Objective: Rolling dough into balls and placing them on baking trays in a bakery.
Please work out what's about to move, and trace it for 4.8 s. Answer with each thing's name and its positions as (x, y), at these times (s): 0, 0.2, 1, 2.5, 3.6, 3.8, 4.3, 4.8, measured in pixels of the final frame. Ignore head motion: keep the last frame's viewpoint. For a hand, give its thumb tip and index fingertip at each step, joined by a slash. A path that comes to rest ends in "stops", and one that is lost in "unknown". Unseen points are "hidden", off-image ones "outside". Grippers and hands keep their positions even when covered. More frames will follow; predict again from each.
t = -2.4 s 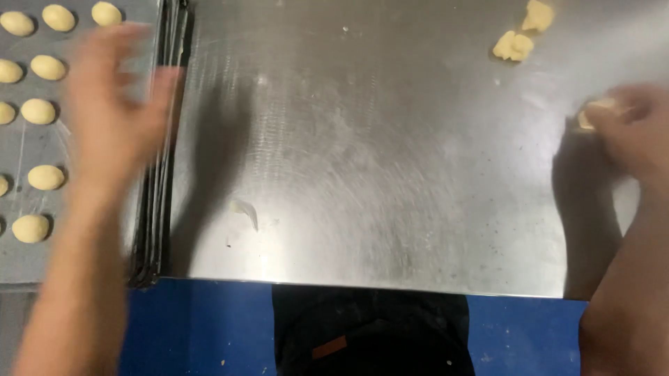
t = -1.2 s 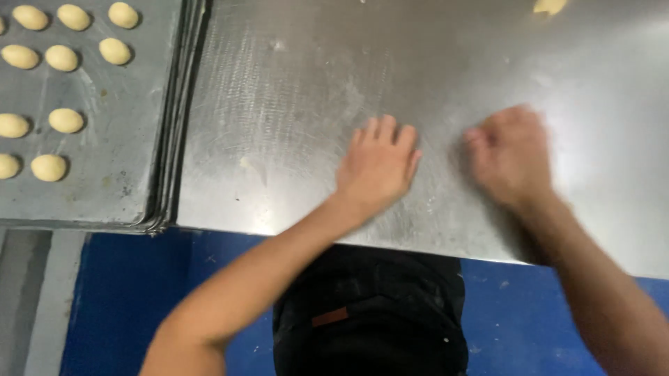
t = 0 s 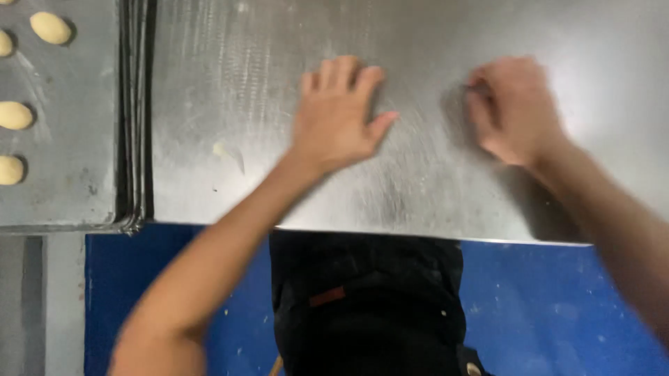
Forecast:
dough ball: hidden hidden hidden hidden hidden (330, 158) (185, 150) (38, 141)
dough ball: hidden hidden hidden hidden (498, 152) (490, 142) (523, 136) (358, 40)
left hand: (398, 133)/(379, 96) (375, 193)/(381, 167) (373, 189)/(387, 168) (395, 137)/(394, 116) (345, 159)/(355, 134) (345, 166)/(340, 124) (333, 180)/(339, 155) (65, 145)/(40, 129)
right hand: (471, 122)/(473, 115) (464, 187)/(457, 180) (468, 175)/(462, 160) (434, 129)/(426, 105) (474, 136)/(467, 124) (463, 141)/(469, 112) (507, 151)/(502, 136) (344, 74)/(347, 49)

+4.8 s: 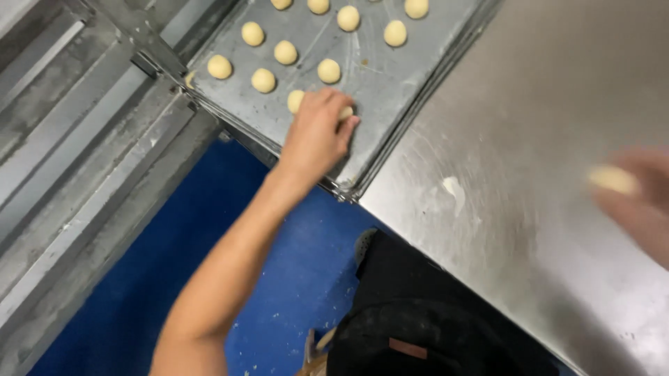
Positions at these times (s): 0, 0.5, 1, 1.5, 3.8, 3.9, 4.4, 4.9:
dough ball: (346, 112) (332, 118) (326, 128) (323, 129) (552, 275) (559, 271) hidden hidden
dough ball: (615, 180) (361, 89) (365, 85) stops
left hand: (355, 123)/(352, 104) (333, 129)/(326, 85) (330, 138)/(313, 101) (285, 124)/(282, 110) (553, 281)/(549, 262) (572, 269)/(565, 247) (585, 240)/(599, 225) (583, 234)/(590, 223)
right hand: (595, 201)/(607, 183) (354, 102)/(350, 77) (414, 113)/(414, 79) (315, 142)/(314, 109) unknown

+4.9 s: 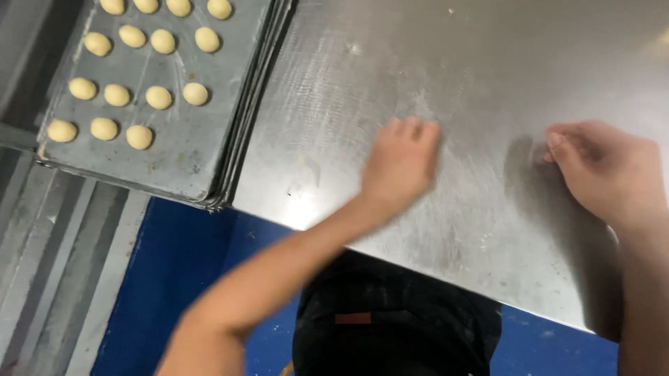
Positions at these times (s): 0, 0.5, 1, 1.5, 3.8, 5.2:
left hand: (424, 160)/(427, 148) (438, 158)/(427, 152) (438, 161)/(433, 147) (430, 163)/(433, 147) (191, 139)/(164, 107) (598, 132)/(613, 114)
right hand: (555, 137)/(555, 135) (558, 134)/(557, 133) (556, 137)/(558, 132) (556, 138)/(558, 132) (573, 150)/(572, 150) outside

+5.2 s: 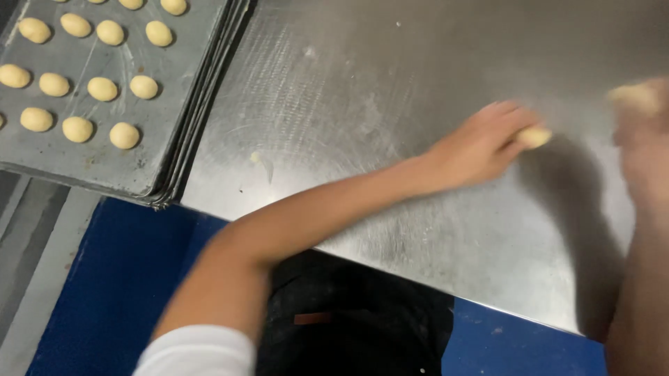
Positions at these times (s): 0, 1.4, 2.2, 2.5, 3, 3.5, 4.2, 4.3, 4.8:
dough ball: (634, 99) hidden hidden (508, 203) hidden hidden hidden hidden hidden
left hand: (528, 145)/(539, 129) (423, 240)/(437, 218) (428, 202)/(435, 175) (399, 160)/(412, 133) (442, 174)/(449, 148) (437, 197)/(441, 179) (378, 168)/(381, 154) (415, 164)/(410, 149) (424, 192)/(424, 175)
right hand: (636, 104)/(639, 105) (461, 215)/(455, 202) (454, 193)/(455, 180) (518, 168)/(513, 179) (472, 179)/(477, 159) (467, 193)/(467, 173) (498, 185)/(488, 170) (462, 176)/(460, 155) (443, 184)/(445, 161)

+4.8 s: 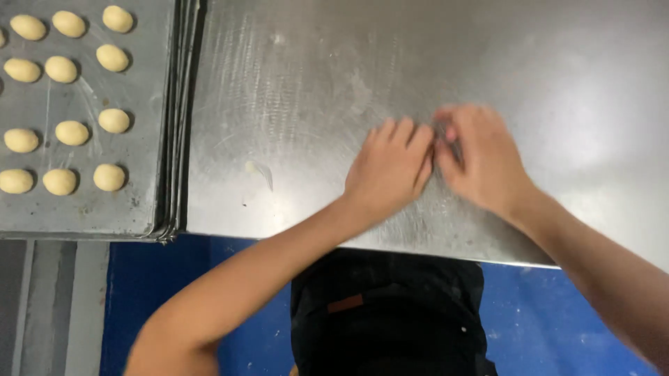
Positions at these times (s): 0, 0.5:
left hand: (428, 156)/(425, 139) (411, 177)/(421, 151)
right hand: (446, 143)/(444, 119) (458, 158)/(447, 137)

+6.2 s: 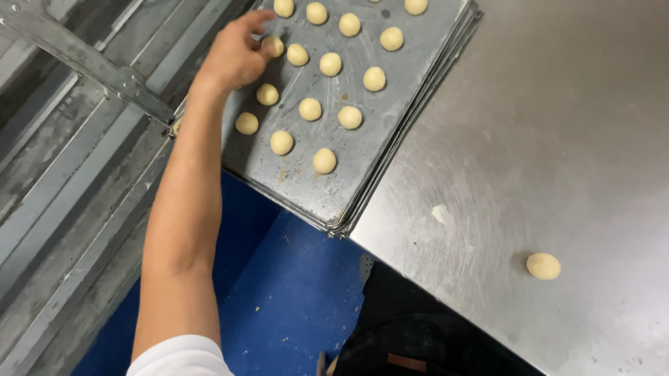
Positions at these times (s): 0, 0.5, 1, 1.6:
dough ball: (272, 46) (295, 81) (499, 281) outside
left hand: (273, 48)/(271, 19) (299, 100)/(292, 48) (490, 308)/(506, 246) outside/(613, 369)

